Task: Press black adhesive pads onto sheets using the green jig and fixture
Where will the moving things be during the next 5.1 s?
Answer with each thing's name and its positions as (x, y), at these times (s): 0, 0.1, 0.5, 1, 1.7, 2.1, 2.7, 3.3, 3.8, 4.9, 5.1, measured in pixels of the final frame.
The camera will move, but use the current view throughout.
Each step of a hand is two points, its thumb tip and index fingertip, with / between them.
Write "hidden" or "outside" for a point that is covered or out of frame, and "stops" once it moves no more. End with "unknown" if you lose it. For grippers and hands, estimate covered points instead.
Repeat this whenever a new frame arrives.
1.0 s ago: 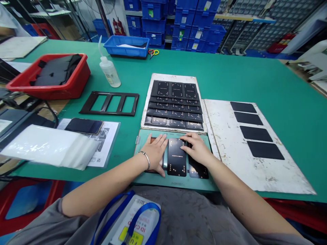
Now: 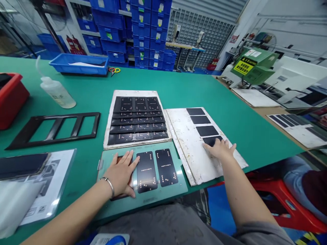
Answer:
black adhesive pad: (212, 141) (212, 141) (215, 138) (175, 143) (108, 181) (111, 181) (109, 184) (111, 183) (116, 182) (119, 175) (119, 175)
left hand: (136, 198)/(139, 158) (135, 198)/(139, 158) (135, 199)/(139, 158) (136, 198)/(138, 158) (117, 187)/(120, 179) (118, 185)/(121, 177) (114, 213)/(110, 177) (117, 215)/(112, 178) (116, 215)/(117, 183) (135, 213)/(141, 177) (137, 216)/(143, 186)
right hand: (204, 142)/(217, 139) (206, 145)/(218, 140) (216, 144)/(219, 133) (187, 135)/(189, 119) (121, 169)/(114, 149) (122, 175)/(113, 151) (120, 169)/(119, 150) (120, 168)/(119, 159) (127, 171)/(122, 158) (150, 180)/(143, 172) (168, 168)/(173, 149)

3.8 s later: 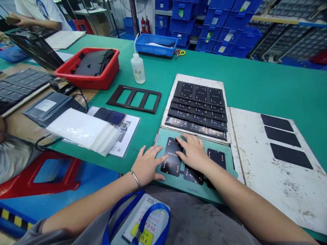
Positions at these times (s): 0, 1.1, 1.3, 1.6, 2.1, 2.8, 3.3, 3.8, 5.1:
green hinged jig lid: (193, 163) (193, 163) (193, 163) (193, 164) (208, 161) (102, 132) stops
black adhesive pad: (194, 173) (194, 173) (194, 173) (194, 173) (194, 173) (194, 173) (194, 173) (200, 154) (250, 154)
black adhesive pad: (172, 157) (177, 153) (177, 153) (177, 153) (177, 153) (177, 153) (169, 166) (175, 165) (239, 129)
black three-window sheet: hidden hidden hidden hidden (192, 160) (192, 160) (189, 161) (193, 163) (235, 139)
left hand: (162, 181)/(168, 157) (178, 190)/(189, 164) (178, 193)/(188, 171) (183, 194)/(188, 170) (166, 181)/(174, 150) (142, 171)/(149, 157) (154, 157)/(155, 149) (163, 152)/(164, 151) (294, 131)/(286, 119)
right hand: (178, 151)/(176, 138) (206, 172)/(196, 161) (221, 170)/(232, 153) (216, 174)/(225, 150) (299, 173)/(302, 138) (160, 161)/(160, 141) (155, 145)/(162, 149) (169, 143)/(172, 152) (263, 184)/(257, 175)

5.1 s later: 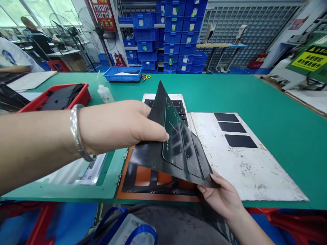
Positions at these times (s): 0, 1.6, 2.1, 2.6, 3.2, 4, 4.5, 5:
green hinged jig lid: (72, 176) (72, 176) (72, 176) (72, 176) (72, 176) (68, 164) (65, 143) (165, 173)
black adhesive pad: (190, 151) (163, 102) hidden hidden hidden hidden hidden hidden
black adhesive pad: (173, 134) (152, 102) hidden hidden hidden hidden hidden hidden
black three-window sheet: (176, 142) (162, 102) stops
left hand: (164, 132)/(165, 126) (144, 103)/(142, 103) (138, 121)/(139, 126) (144, 121)/(144, 123) (134, 164)/(138, 157) (116, 210)/(123, 213) (110, 209)/(112, 212) (145, 183)/(149, 166)
right hand: (209, 174)/(204, 167) (177, 106)/(180, 108) unknown

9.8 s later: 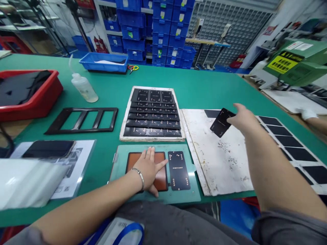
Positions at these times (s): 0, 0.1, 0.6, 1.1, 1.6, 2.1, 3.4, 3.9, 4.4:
black adhesive pad: (223, 122) (213, 124) (156, 169) (156, 173) (155, 172) (156, 171) (154, 176) stops
black adhesive pad: (212, 114) (212, 114) (212, 114) (212, 114) (212, 114) (212, 114) (220, 112) (186, 130) (122, 182)
left hand: (156, 201)/(166, 160) (156, 201)/(164, 159) (149, 197)/(148, 156) (150, 196)/(149, 156) (149, 197)/(151, 157) (149, 199)/(154, 161) (155, 195)/(165, 157) (155, 195)/(161, 158) (130, 210)/(125, 168)
right hand: (225, 118)/(233, 105) (216, 119)/(223, 104) (160, 158)/(159, 146) (160, 161)/(159, 152) (159, 190)/(156, 167) (158, 208)/(156, 174) (208, 116)/(215, 107) (190, 123)/(192, 107) (136, 163)/(135, 151)

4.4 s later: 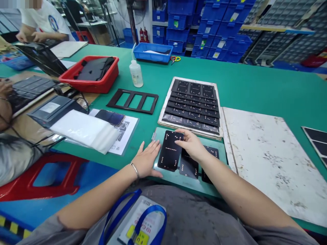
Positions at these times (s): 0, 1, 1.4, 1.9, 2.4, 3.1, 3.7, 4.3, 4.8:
green hinged jig lid: (189, 161) (189, 161) (189, 161) (189, 161) (188, 161) (199, 150) (101, 133) stops
black adhesive pad: (171, 150) (167, 152) (168, 151) (170, 153) (172, 150) (172, 150) (172, 150) (172, 150) (165, 160)
left hand: (162, 178)/(160, 145) (162, 176)/(164, 156) (163, 176)/(166, 152) (162, 177)/(170, 147) (180, 191)/(187, 161) (160, 173)/(166, 142) (133, 177)/(133, 185) (149, 161)/(151, 148) (149, 155)/(150, 148)
right hand: (175, 142)/(175, 132) (175, 150)/(172, 139) (173, 166)/(171, 148) (171, 172)/(172, 148) (212, 159)/(217, 144) (262, 145)/(263, 123) (166, 155)/(166, 135) (154, 142)/(158, 146) (161, 141)/(163, 149)

